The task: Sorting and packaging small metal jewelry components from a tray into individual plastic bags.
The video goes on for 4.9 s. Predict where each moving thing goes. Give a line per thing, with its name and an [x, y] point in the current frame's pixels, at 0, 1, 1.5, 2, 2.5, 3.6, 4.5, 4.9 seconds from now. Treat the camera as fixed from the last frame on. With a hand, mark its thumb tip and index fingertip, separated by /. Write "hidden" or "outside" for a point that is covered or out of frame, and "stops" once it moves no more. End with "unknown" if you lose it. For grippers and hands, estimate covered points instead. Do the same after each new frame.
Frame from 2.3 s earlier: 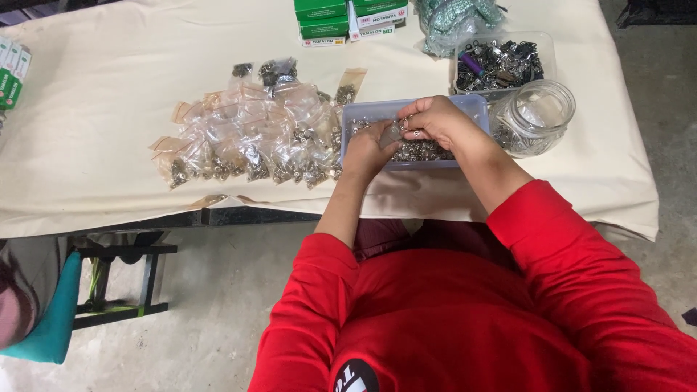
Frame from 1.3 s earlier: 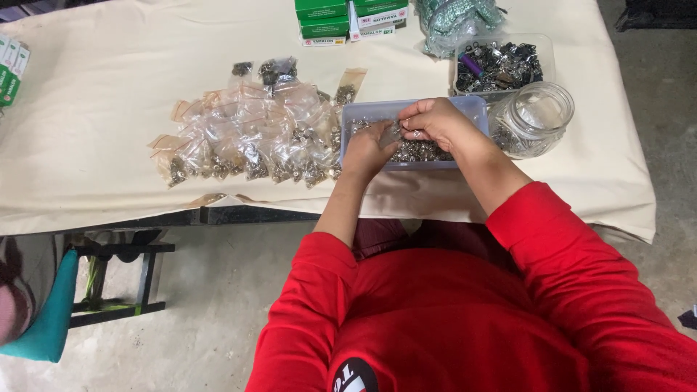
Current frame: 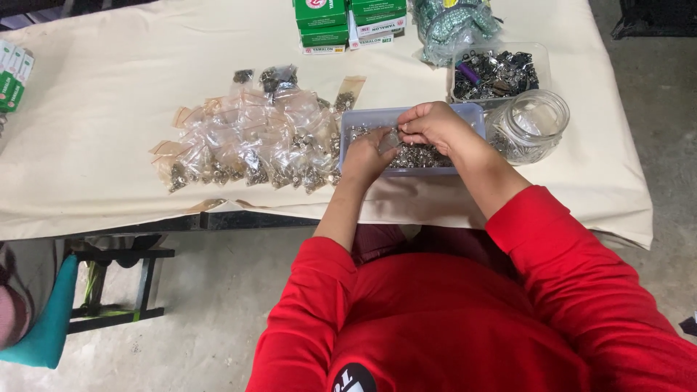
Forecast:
right hand: [405, 129]/[399, 119] [404, 130]/[399, 123] [402, 132]/[396, 125] [406, 132]/[397, 125] [405, 132]/[397, 123] [406, 134]/[395, 124] [405, 134]/[392, 122] [391, 110]/[387, 114]

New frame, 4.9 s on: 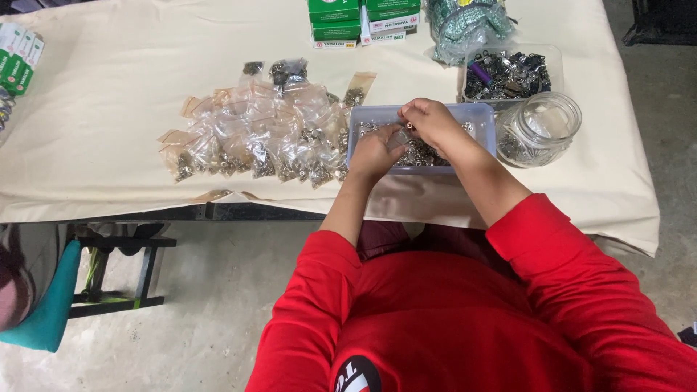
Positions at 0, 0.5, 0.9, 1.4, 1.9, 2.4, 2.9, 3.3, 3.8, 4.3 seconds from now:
handful of small silver metal pieces: hidden hidden hidden hidden [431, 140] [425, 134] [412, 133] [414, 129] [410, 132] [405, 130]
right hand: [402, 107]/[397, 112] [421, 93]/[400, 103] [421, 99]/[389, 96] [425, 167]/[417, 142] [430, 139]/[427, 131] [431, 134]/[425, 120] [414, 131]/[406, 123] [417, 131]/[407, 121] [414, 134]/[402, 127] [411, 130]/[397, 121]

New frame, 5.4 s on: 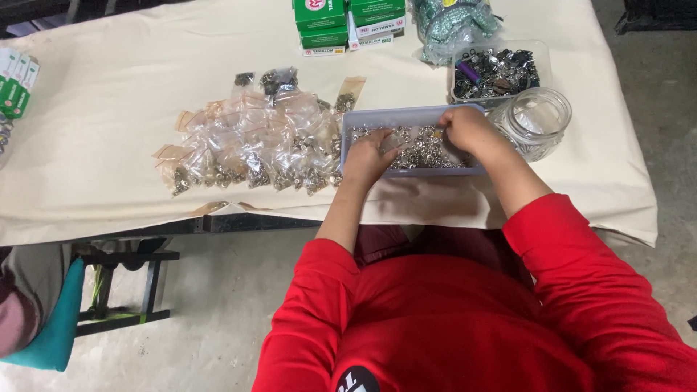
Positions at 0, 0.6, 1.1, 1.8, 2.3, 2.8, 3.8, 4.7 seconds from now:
handful of small silver metal pieces: hidden hidden hidden hidden hidden hidden [415, 154] [405, 138]
right hand: [451, 129]/[441, 128] [435, 141]/[431, 139] [439, 134]/[431, 125] [445, 141]/[440, 141] [437, 145]/[438, 142] [426, 165]/[419, 145] [421, 163]/[417, 163] [408, 141]/[400, 134]

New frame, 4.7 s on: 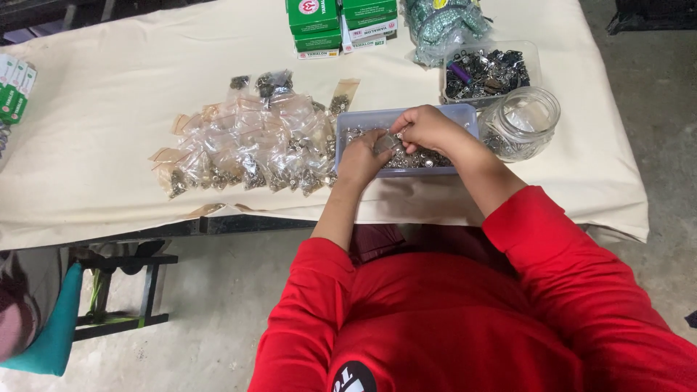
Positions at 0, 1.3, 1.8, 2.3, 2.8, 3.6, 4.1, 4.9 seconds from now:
small clear plastic bag: [383, 145] [384, 144] [383, 144] [385, 143] [379, 126] [368, 124] [329, 101] [328, 103]
left hand: [392, 155]/[385, 134] [392, 154]/[385, 134] [390, 155]/[384, 134] [392, 154]/[385, 133] [359, 108]/[366, 97] [355, 107]/[364, 102] [327, 85]/[332, 78] [322, 107]/[313, 89]
right hand: [403, 138]/[394, 132] [397, 137]/[389, 132] [396, 135]/[388, 133] [398, 131]/[389, 126] [399, 128]/[399, 121] [426, 143]/[433, 121] [451, 183]/[455, 166] [458, 181]/[457, 164]

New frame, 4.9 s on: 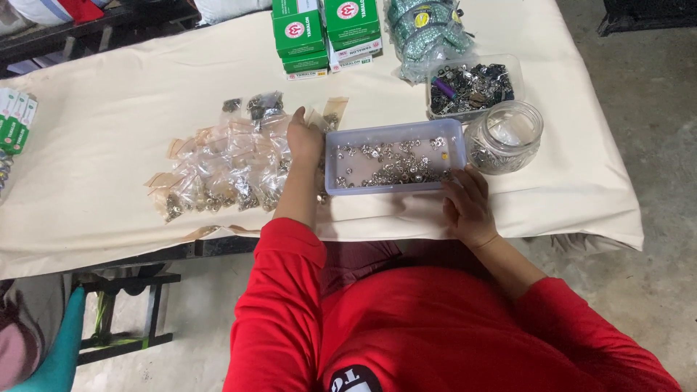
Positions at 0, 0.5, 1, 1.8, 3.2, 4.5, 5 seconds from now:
small clear plastic bag: hidden hidden hidden [515, 116] [400, 182] [388, 231] [392, 227]
left hand: [312, 128]/[302, 111] [382, 185]/[368, 155] [391, 208]/[386, 178] [396, 210]/[385, 180] [396, 174]/[402, 172] [396, 225]/[402, 214] [404, 219]/[404, 214]
right hand: [448, 197]/[445, 181] [500, 132]/[496, 121] [496, 149]/[501, 135] [530, 97]/[521, 99] [403, 183]/[406, 154] [393, 233]/[394, 229] [400, 223]/[402, 218]

